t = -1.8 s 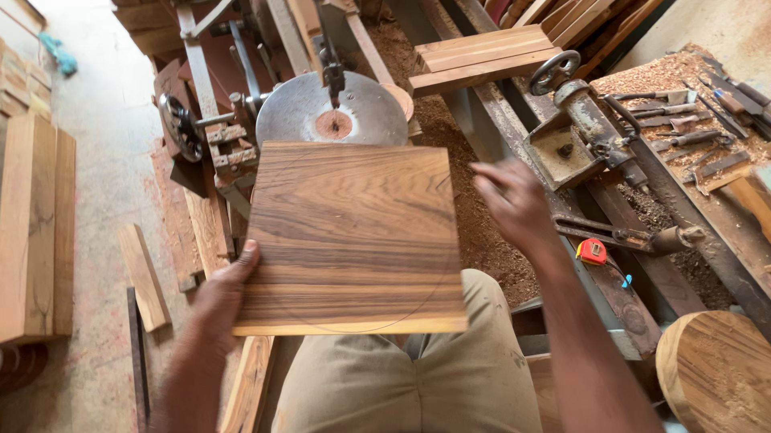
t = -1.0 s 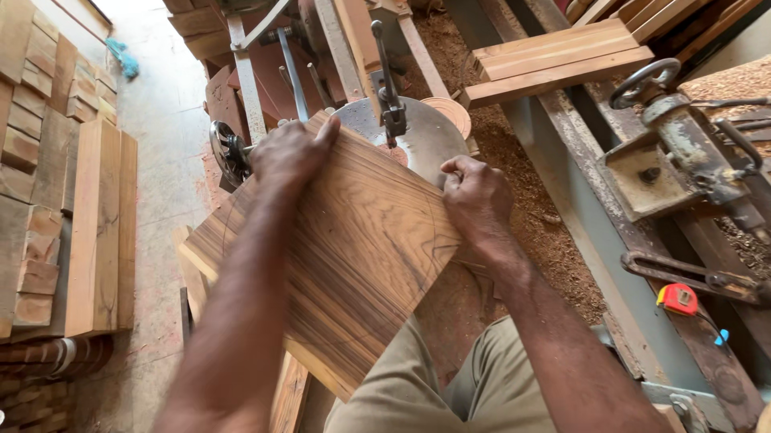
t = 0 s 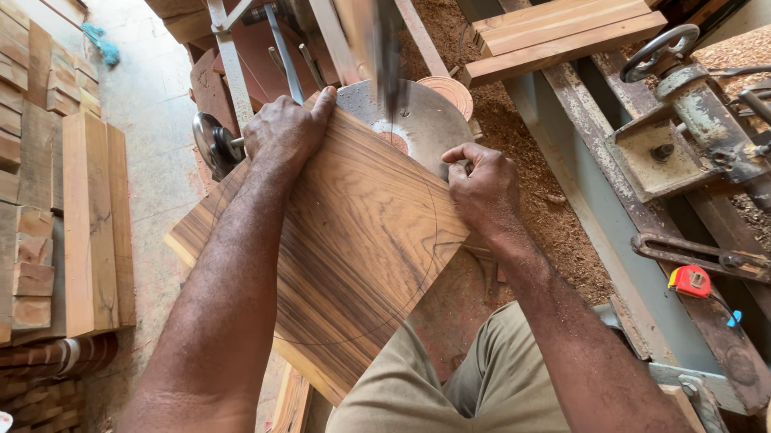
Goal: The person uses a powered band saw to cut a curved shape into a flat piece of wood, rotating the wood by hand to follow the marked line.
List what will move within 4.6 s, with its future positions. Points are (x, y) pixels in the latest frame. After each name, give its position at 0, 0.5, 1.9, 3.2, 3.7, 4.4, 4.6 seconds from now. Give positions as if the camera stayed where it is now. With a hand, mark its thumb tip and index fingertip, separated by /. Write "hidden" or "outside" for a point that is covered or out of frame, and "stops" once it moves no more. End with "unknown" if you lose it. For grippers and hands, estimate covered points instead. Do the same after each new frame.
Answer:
wooden board with marked circle: (325, 243) (308, 238) (282, 205) (272, 212) (268, 214) stops
left hand: (331, 91)/(294, 120) (338, 82)/(297, 118) (347, 77)/(313, 93) (336, 76)/(298, 97) (332, 74)/(292, 95) (321, 73)/(282, 90) (317, 75)/(279, 89)
right hand: (453, 164)/(446, 159) (442, 173)/(438, 159) (425, 215)/(401, 198) (421, 209)/(397, 198) (418, 209)/(392, 200) (418, 201)/(397, 194) (418, 197)/(397, 193)

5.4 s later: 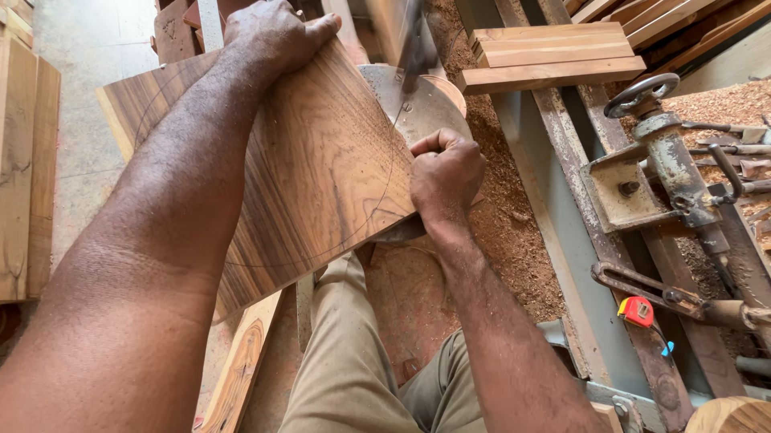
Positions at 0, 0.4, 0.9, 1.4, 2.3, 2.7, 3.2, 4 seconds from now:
wooden board with marked circle: (267, 171) (260, 165) (265, 169) (263, 162) (268, 168) (257, 169) (255, 175) (246, 172)
left hand: (339, 22)/(293, 16) (326, 19)/(290, 16) (322, 17)/(283, 23) (190, 211)/(134, 217) (230, 244)/(227, 231) (224, 246)/(223, 231) (223, 249)/(218, 233) (226, 249)/(224, 235)
right hand: (437, 153)/(416, 155) (429, 149)/(408, 150) (432, 144)/(413, 148) (431, 141)/(409, 147) (428, 132)/(411, 136) (424, 127)/(409, 131) (427, 126)/(413, 132) (421, 109)/(404, 122)

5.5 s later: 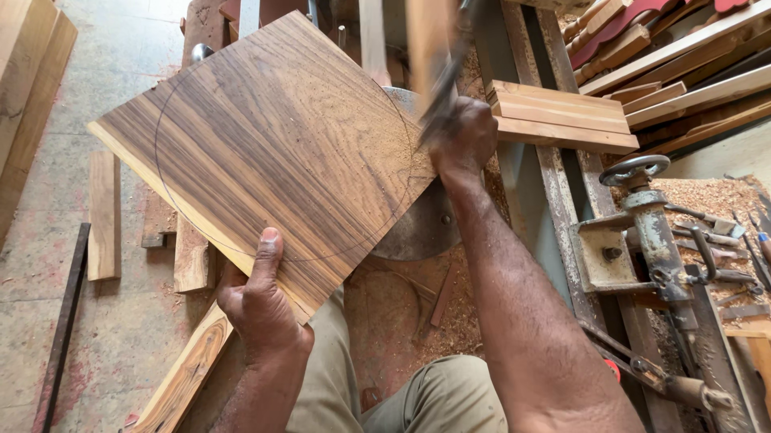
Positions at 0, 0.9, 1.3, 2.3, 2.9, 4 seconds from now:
left hand: (270, 237)/(262, 227) (282, 241)/(265, 226) (286, 240)/(271, 227) (292, 237)/(278, 227) (306, 236)/(271, 224) (329, 238)/(297, 232)
right hand: (436, 94)/(437, 124) (443, 93)/(463, 90) (446, 68)/(435, 101) (437, 74)/(444, 87) (427, 69)/(445, 70) (418, 54)/(430, 55)

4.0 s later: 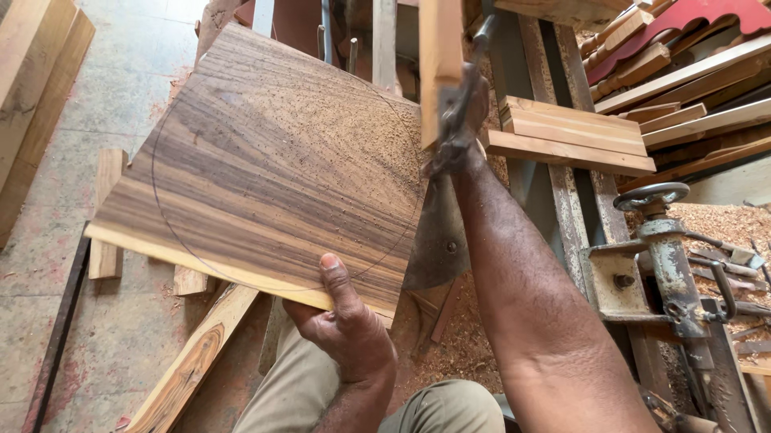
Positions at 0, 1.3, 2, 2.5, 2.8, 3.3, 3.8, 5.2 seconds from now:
wooden board with marked circle: (287, 178) (333, 183) (363, 187) (349, 198) (342, 186) (322, 172) (318, 167) (312, 168)
left hand: (329, 262)/(298, 251) (377, 266)/(377, 281) (396, 266)/(363, 261) (390, 264)/(377, 273) (380, 261)/(379, 298) (437, 95)/(393, 83) (439, 109)/(391, 94) (425, 95)/(367, 88)
right hand: (433, 69)/(446, 71) (526, 177)/(521, 173) (442, 263)/(442, 257) (433, 285)/(436, 287) (453, 238)/(459, 224) (448, 234)/(442, 228) (446, 238)/(444, 231) (446, 224)/(438, 225)

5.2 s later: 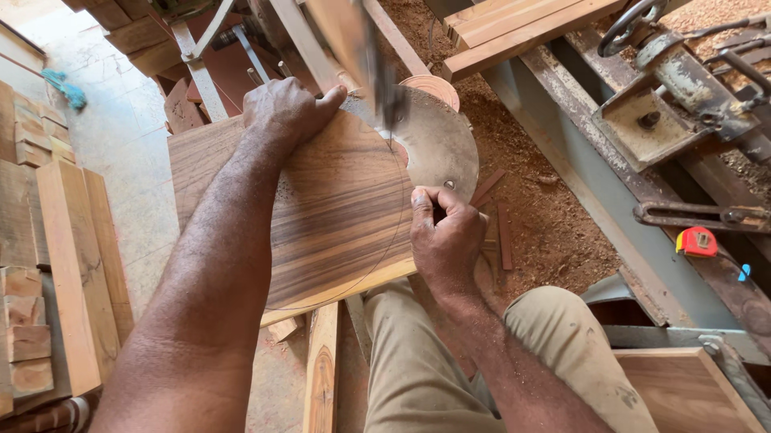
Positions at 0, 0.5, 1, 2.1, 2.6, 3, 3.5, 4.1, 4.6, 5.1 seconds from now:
left hand: (345, 91)/(302, 116) (340, 89)/(300, 115) (336, 88)/(296, 115) (322, 86)/(287, 120) (318, 85)/(280, 118) (312, 86)/(272, 116) (304, 86)/(263, 119) (293, 87)/(258, 119) (286, 89)/(254, 125) (277, 86)/(244, 127)
right hand: (418, 187)/(415, 191) (418, 183)/(417, 187) (421, 180)/(419, 185) (433, 166)/(433, 161) (437, 162)/(436, 154) (441, 162)/(434, 155) (437, 153)/(429, 151) (438, 141)/(431, 140) (437, 134)/(428, 136) (436, 131)/(424, 135)

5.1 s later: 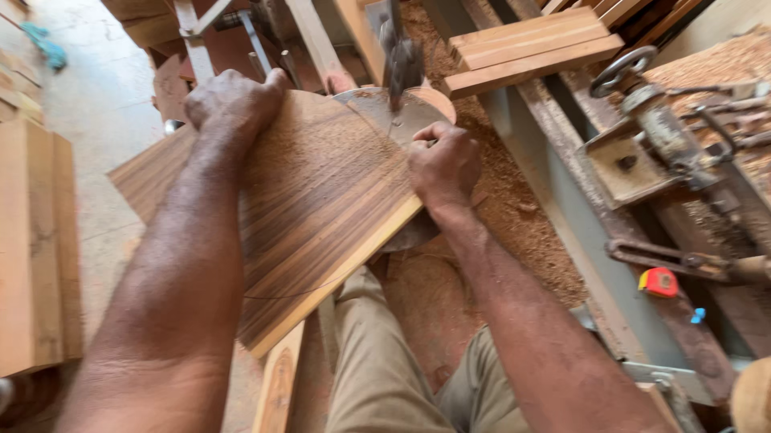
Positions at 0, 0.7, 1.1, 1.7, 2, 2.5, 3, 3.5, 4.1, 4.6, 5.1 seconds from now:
left hand: (279, 72)/(238, 108) (316, 266)/(276, 181) (299, 320)/(348, 234) (301, 322)/(349, 233) (308, 319)/(350, 230) (312, 310)/(352, 225) (318, 307)/(351, 219) (323, 299)/(351, 215) (334, 289)/(356, 207) (349, 277)/(359, 201) (360, 263)/(364, 194)
right hand: (429, 141)/(417, 143) (428, 140)/(413, 144) (423, 134)/(409, 140) (422, 126)/(408, 132) (421, 122)/(409, 129) (392, 104)/(407, 130) (410, 105)/(403, 118) (378, 93)/(395, 116) (391, 81)/(392, 101) (379, 76)/(391, 102) (384, 60)/(395, 97)

